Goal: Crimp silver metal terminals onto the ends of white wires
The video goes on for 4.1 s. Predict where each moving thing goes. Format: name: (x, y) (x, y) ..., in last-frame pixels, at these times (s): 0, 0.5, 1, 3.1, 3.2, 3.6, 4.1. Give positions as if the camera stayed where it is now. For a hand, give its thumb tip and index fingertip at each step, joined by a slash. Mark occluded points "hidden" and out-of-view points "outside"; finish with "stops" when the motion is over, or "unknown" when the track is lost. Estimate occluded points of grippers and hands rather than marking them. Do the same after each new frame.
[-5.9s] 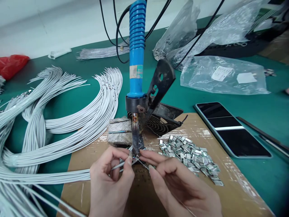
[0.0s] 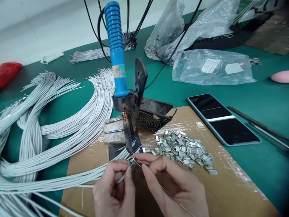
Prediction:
white wire: (121, 179) (122, 183) (123, 188) outside stops
silver metal terminal: (133, 160) (135, 166) (135, 166) outside outside outside hidden
thin solder wire: (165, 190) (167, 198) (166, 198) outside outside outside (174, 213)
white wire: hidden hidden hidden hidden (127, 207) (119, 187) (121, 194)
silver metal terminal: hidden hidden hidden (149, 165) (152, 165) (159, 164) (134, 185)
right hand: (143, 164)/(146, 181) (144, 170)/(148, 188) (144, 168)/(147, 188) (155, 166)/(151, 168) (159, 167)/(152, 167) (165, 168)/(159, 168) (135, 184)/(130, 190)

